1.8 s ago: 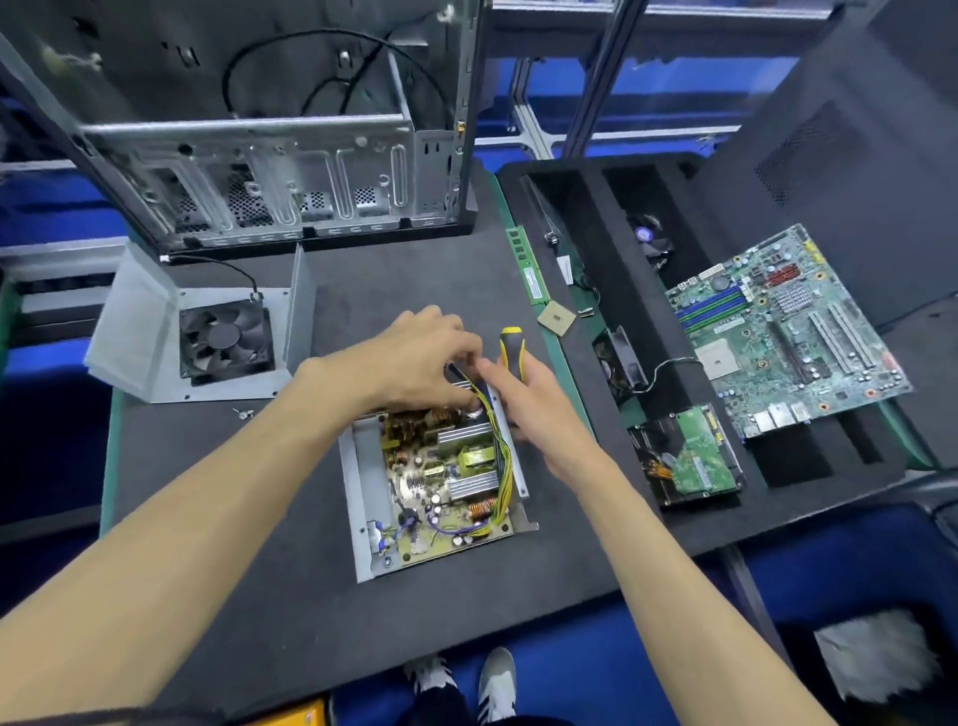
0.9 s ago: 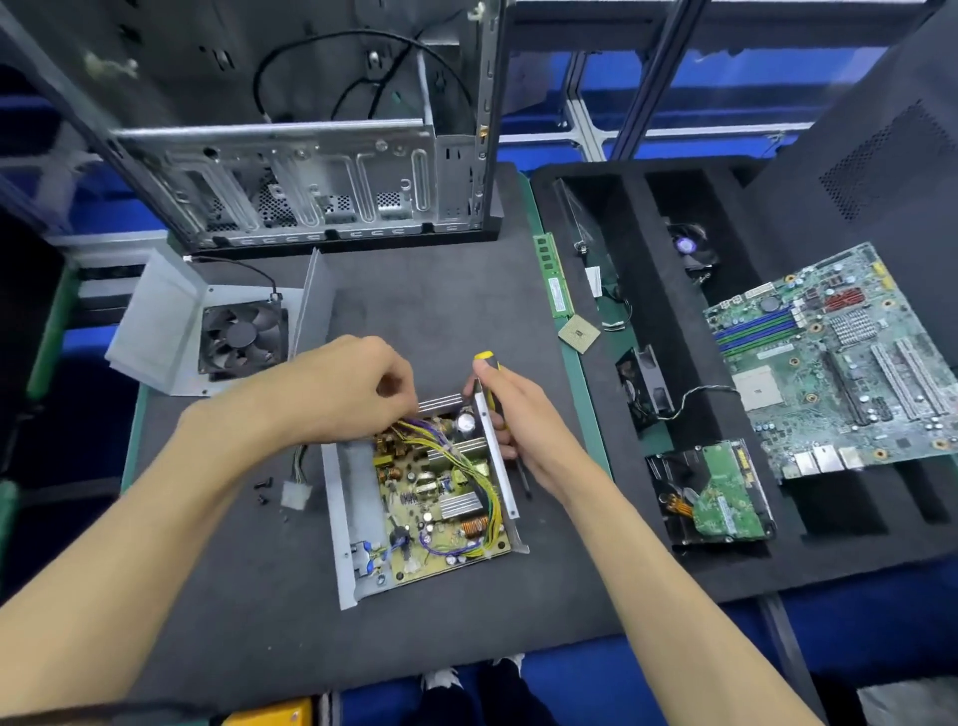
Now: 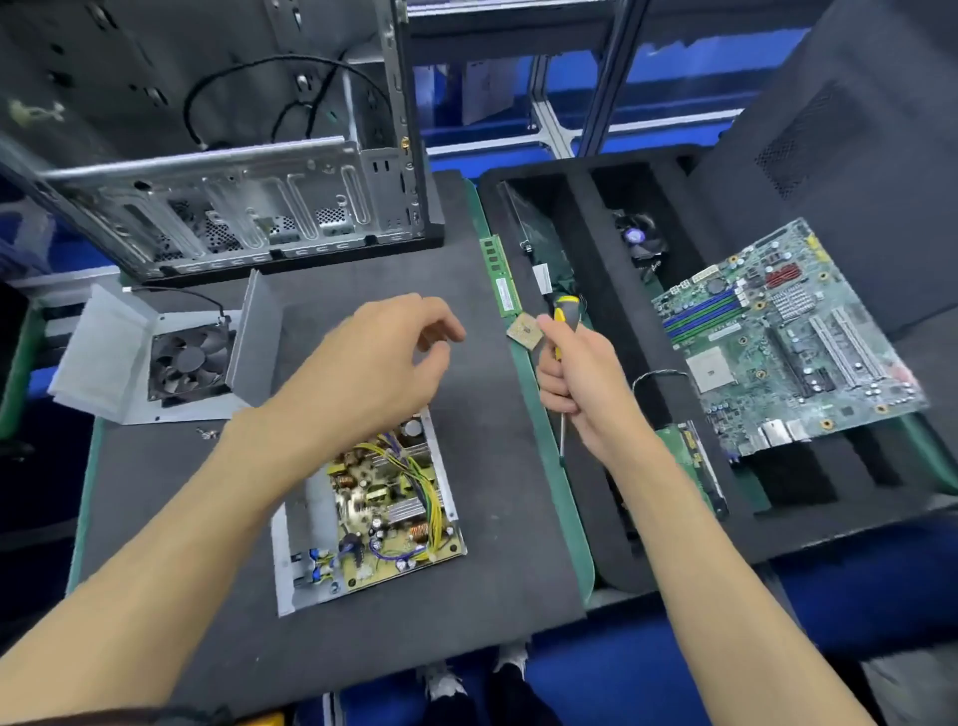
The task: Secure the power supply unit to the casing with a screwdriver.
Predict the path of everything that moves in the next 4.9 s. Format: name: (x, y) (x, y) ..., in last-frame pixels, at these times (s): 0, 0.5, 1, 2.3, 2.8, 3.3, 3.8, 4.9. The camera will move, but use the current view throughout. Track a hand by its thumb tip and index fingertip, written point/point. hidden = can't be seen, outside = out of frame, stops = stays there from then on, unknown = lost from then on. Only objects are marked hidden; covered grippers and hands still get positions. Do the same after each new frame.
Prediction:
yellow and black screwdriver: (564, 367) (698, 416) (680, 412) (695, 335) (732, 337) (722, 328) (588, 335) (510, 347)
hard drive with green circuit board: (692, 467) (644, 481) (633, 484) (648, 400) (669, 388) (645, 397) stops
black case fan with pale cable: (598, 385) (611, 395) (601, 382) (594, 329) stops
left hand: (441, 340)/(463, 339) (588, 393)/(604, 386) (633, 418)/(606, 326) (594, 446)/(602, 444) (598, 450)/(606, 448) (593, 360)/(598, 364) (485, 365)/(493, 368) (400, 373)/(414, 379)
right hand: (536, 324)/(561, 346) (668, 439)/(696, 441) (655, 436)/(683, 416) (664, 344)/(681, 342) (708, 329)/(726, 361) (743, 274)/(757, 319) (623, 283)/(632, 324) (554, 294)/(556, 341)

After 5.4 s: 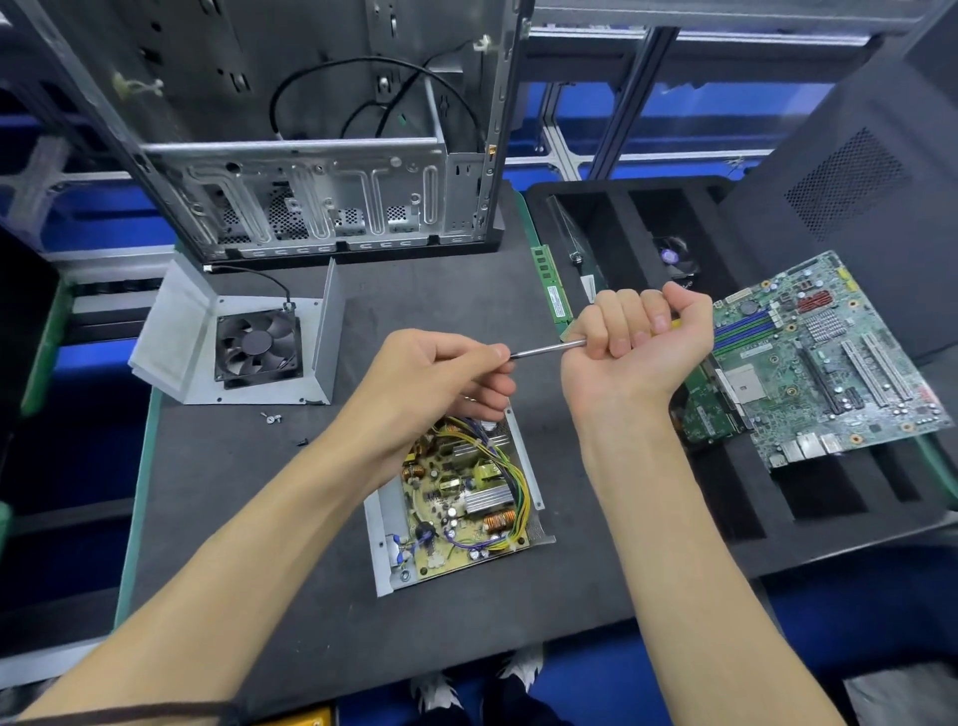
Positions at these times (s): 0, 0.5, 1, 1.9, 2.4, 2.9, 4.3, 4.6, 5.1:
yellow and black screwdriver: (603, 338) (598, 309) (535, 285) (560, 300) (535, 298) (530, 300) (490, 339) (487, 341) (473, 349)
left hand: (501, 353)/(510, 378) (461, 298)/(476, 331) (474, 397)/(470, 390) (502, 368)/(447, 407) (493, 385)/(439, 407) (459, 378)/(423, 377) (410, 430)/(420, 419) stops
right hand: (651, 287)/(657, 335) (649, 256)/(658, 301) (554, 220)/(544, 292) (607, 240)/(571, 300) (559, 235)/(545, 300) (548, 239)/(538, 303) (483, 279)/(493, 344) (473, 284)/(486, 345) (447, 309)/(453, 345)

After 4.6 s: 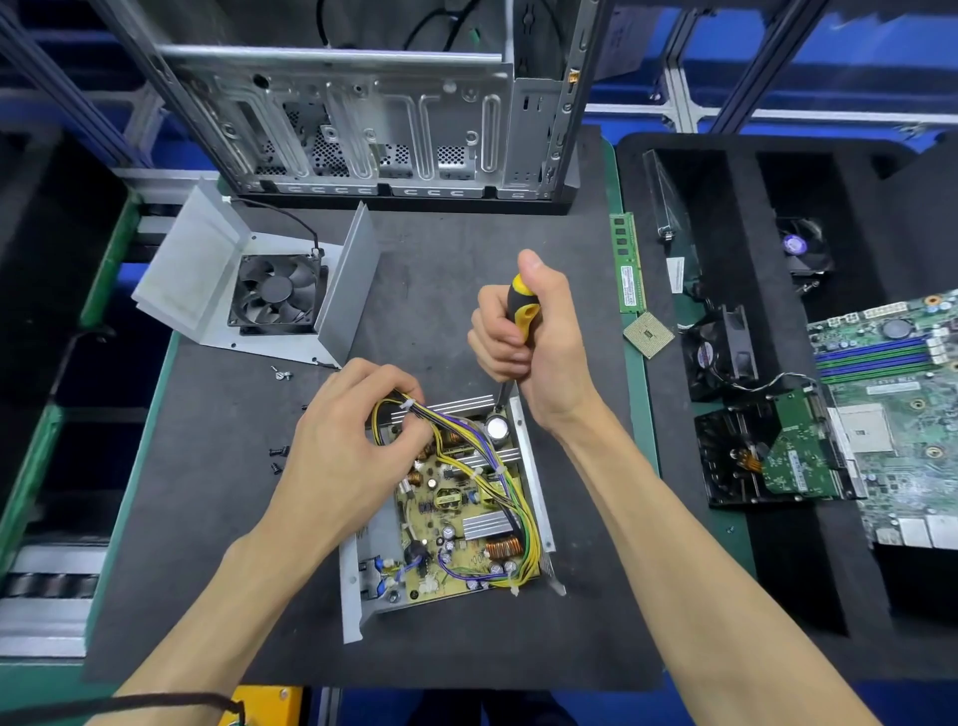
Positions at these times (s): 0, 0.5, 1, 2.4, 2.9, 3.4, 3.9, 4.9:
yellow and black screwdriver: (516, 332) (496, 340) (497, 364) (491, 359) (488, 367) (498, 366) (501, 364) (507, 360)
left hand: (412, 417)/(423, 411) (413, 418)/(420, 411) (414, 417)/(422, 410) (419, 412)/(420, 403) (355, 374)/(396, 352) (335, 329)/(384, 330) (345, 338)/(394, 343) (349, 349)/(403, 364)
right hand: (509, 255)/(516, 337) (472, 284)/(469, 332) (488, 308)/(471, 328) (457, 330)/(474, 315) (495, 316)/(456, 309) (508, 323)/(461, 305) (511, 320)/(469, 295) (475, 325)/(490, 320)

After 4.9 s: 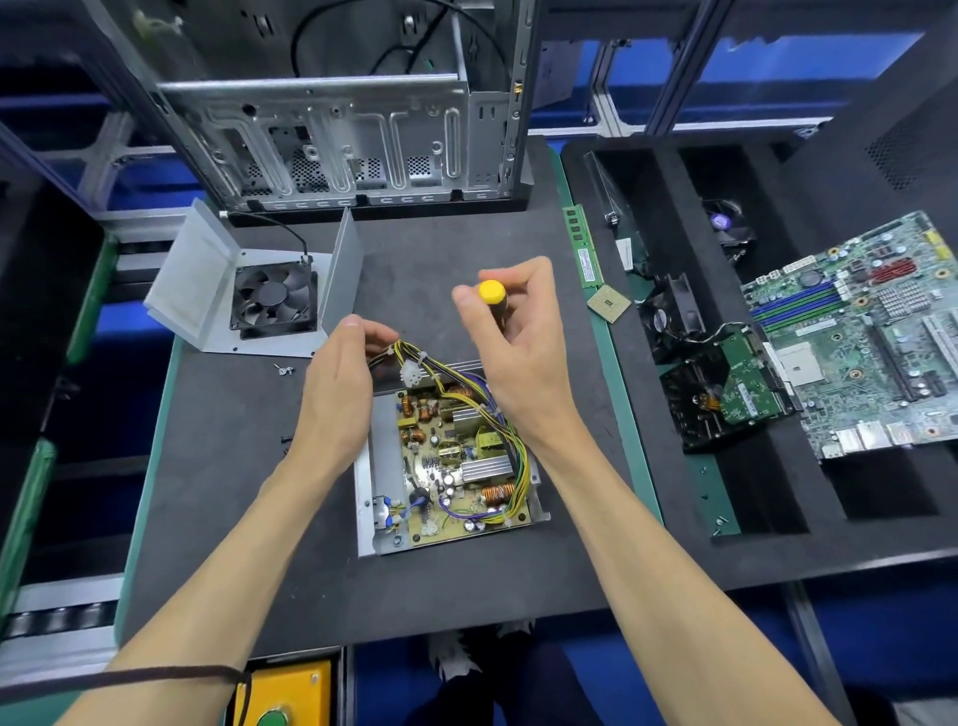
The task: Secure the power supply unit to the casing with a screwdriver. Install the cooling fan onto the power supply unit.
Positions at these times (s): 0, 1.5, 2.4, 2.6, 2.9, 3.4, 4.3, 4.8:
yellow and black screwdriver: (494, 311) (514, 316) (583, 250) (562, 282) (518, 325) (494, 290) stops
open power supply unit with wires: (448, 455) (446, 455) (445, 450) (443, 447) (443, 452) (441, 446) (464, 430) (464, 430)
black cooling fan with round label: (274, 298) (274, 298) (274, 298) (274, 298) (274, 298) (274, 298) (273, 294) (267, 272)
left hand: (352, 330)/(399, 343) (351, 332)/(395, 346) (359, 329)/(396, 344) (363, 318)/(399, 331) (363, 328)/(397, 338) (335, 347)/(369, 331) (285, 311)/(232, 311) (290, 276)/(248, 281)
right hand: (464, 286)/(475, 281) (487, 286)/(491, 291) (605, 154)/(596, 165) (565, 236)/(552, 210) (494, 302)/(498, 276) (499, 311)/(463, 317) (490, 299)/(468, 316) (500, 298)/(475, 313)

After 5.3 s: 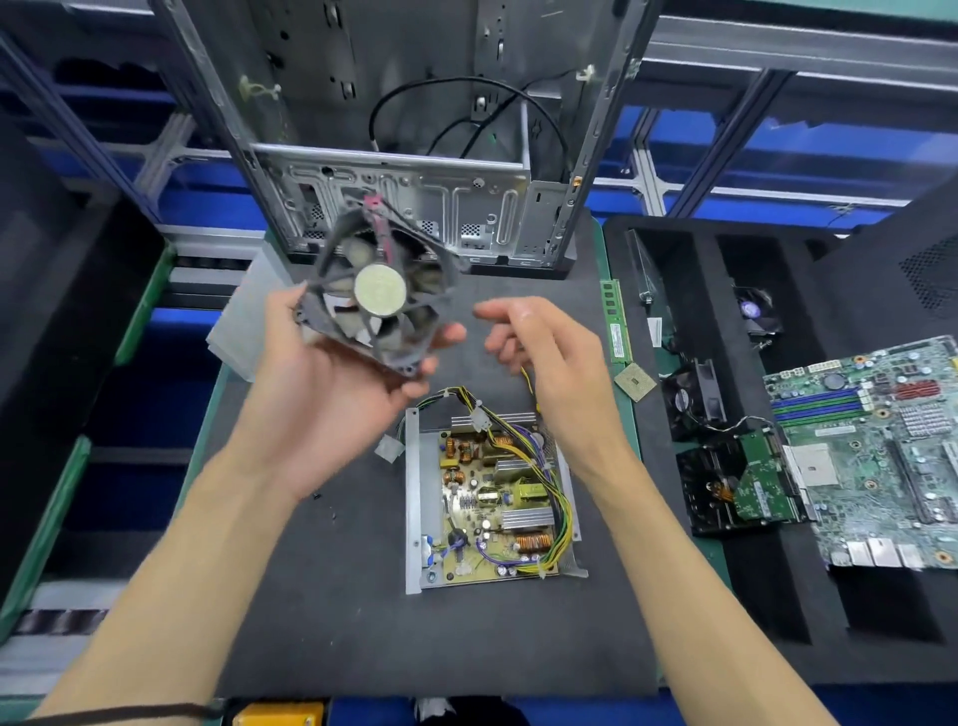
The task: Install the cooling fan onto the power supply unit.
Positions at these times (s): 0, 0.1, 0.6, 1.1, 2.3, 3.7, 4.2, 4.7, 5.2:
black cooling fan with round label: (380, 290) (418, 317) (472, 418) (467, 434) (448, 412) (422, 413) (441, 448) (452, 474) (433, 482)
left hand: (338, 278)/(437, 283) (384, 306)/(484, 321) (452, 381)/(527, 420) (429, 386)/(506, 379) (415, 414)/(438, 385) (403, 428)/(399, 365) (442, 465)/(432, 414) (473, 517)/(445, 458) (434, 515)/(445, 483)
right hand: (517, 307)/(477, 317) (503, 306)/(460, 342) (543, 320)/(484, 291) (524, 342)/(474, 352) (560, 357)/(532, 373) (578, 370)/(552, 366) (555, 427)/(541, 427) (560, 460)/(533, 477) (523, 480)/(519, 486)

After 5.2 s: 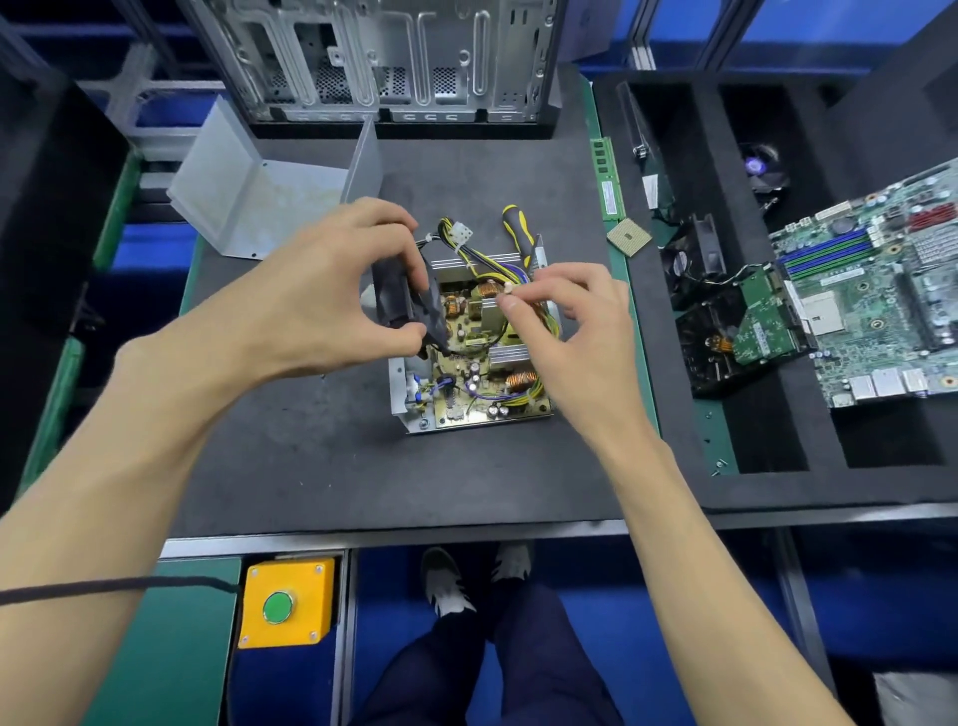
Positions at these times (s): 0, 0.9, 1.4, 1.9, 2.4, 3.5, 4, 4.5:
black cooling fan with round label: (409, 299) (417, 300) (414, 277) hidden hidden (407, 316) (407, 316) (406, 302)
left hand: (413, 334)/(420, 297) (442, 341)/(436, 255) (444, 316)/(438, 236) (448, 337)/(435, 280) (450, 335)/(425, 285) (416, 313)/(400, 292) (421, 346)/(393, 276) (426, 351)/(391, 252)
right hand: (503, 298)/(500, 305) (488, 315)/(486, 318) (487, 311)/(482, 318) (468, 327)/(468, 335) (461, 333)/(464, 346) (439, 299)/(456, 312) (412, 303)/(420, 315) (461, 270)/(443, 299)

